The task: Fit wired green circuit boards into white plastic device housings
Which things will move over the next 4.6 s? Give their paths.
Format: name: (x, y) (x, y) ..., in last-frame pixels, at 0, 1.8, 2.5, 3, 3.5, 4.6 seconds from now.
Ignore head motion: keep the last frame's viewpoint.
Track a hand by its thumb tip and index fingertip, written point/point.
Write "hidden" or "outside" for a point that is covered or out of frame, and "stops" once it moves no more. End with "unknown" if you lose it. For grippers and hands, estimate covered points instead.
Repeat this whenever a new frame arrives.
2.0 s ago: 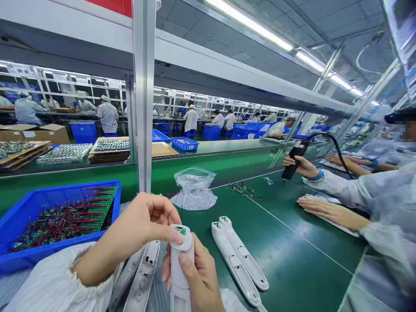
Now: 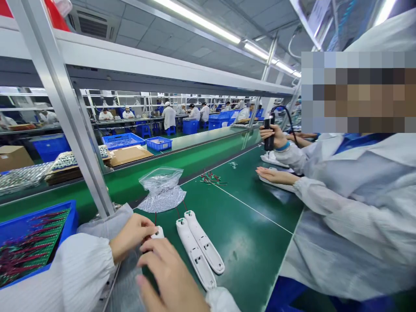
white plastic housing: (157, 243) (179, 241) stops
white plastic housing: hidden outside (104, 310) outside outside outside
white plastic housing: hidden (72, 288) (85, 287) (63, 277) stops
small wired green circuit board: (157, 231) (165, 214) stops
left hand: (162, 227)/(157, 236) outside outside outside outside outside
right hand: (142, 276)/(135, 269) (100, 268)/(95, 267) (95, 294)/(94, 300) (52, 270)/(13, 305) (40, 296)/outside (31, 306)/outside

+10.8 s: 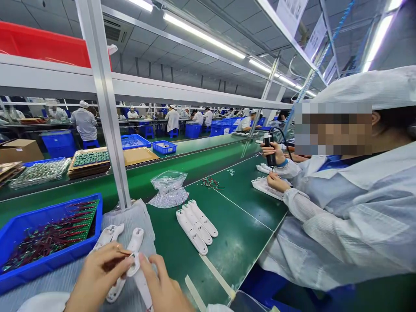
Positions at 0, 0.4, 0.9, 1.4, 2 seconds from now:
white plastic housing: (144, 284) (177, 259) (185, 238) (178, 234) (178, 234)
small wired green circuit board: (133, 257) (165, 232) (174, 217) (166, 214) (166, 214)
left hand: (132, 261)/(132, 264) (171, 234)/(165, 235) (176, 211)/(176, 214) outside outside
right hand: (147, 306)/(133, 257) (182, 282)/(177, 245) unknown

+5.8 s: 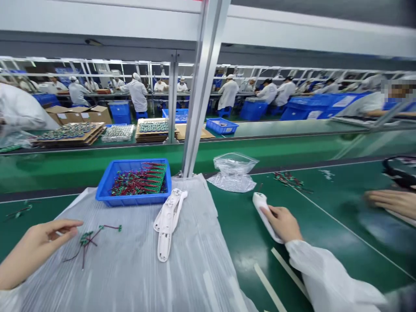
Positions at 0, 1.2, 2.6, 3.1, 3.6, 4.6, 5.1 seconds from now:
white plastic housing: (167, 228) (193, 245) (229, 297) (237, 303) (241, 307) (221, 286) (218, 283)
small wired green circuit board: hidden (122, 229) (231, 262) (228, 279) (239, 280) (213, 251) (206, 249)
left hand: (81, 230)/(82, 225) (126, 226)/(127, 226) (222, 265)/(215, 270) (227, 287)/(210, 273) (224, 277)/(225, 272) (208, 243)/(205, 256) (202, 247)/(210, 258)

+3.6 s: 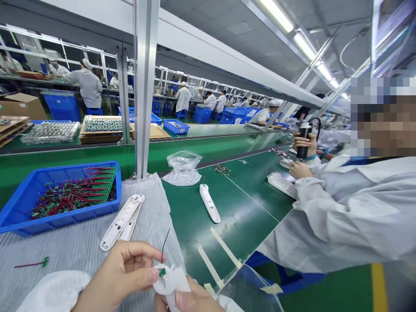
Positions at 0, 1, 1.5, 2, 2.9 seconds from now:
white plastic housing: (176, 291) (154, 280) (149, 279) (193, 211) (195, 207)
small wired green circuit board: (162, 272) (134, 250) (127, 250) (182, 190) (184, 189)
left hand: (159, 270)/(163, 265) (148, 242)/(145, 256) (141, 248)/(150, 256) (49, 253)/(57, 257) (34, 256)/(47, 255)
right hand: (174, 293)/(159, 309) (150, 292)/(151, 246) (155, 290)/(149, 245) (190, 203)/(188, 187) (119, 213)/(121, 208)

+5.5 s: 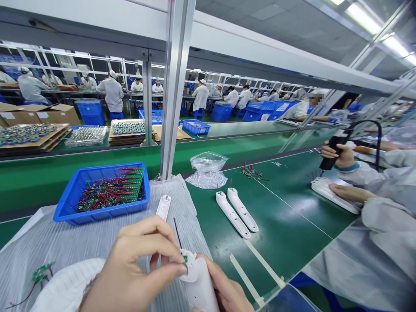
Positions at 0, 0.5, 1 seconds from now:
small wired green circuit board: (185, 258) (184, 269) (185, 256)
left hand: (185, 253)/(186, 269) (187, 273)/(179, 262) (188, 257)/(189, 257)

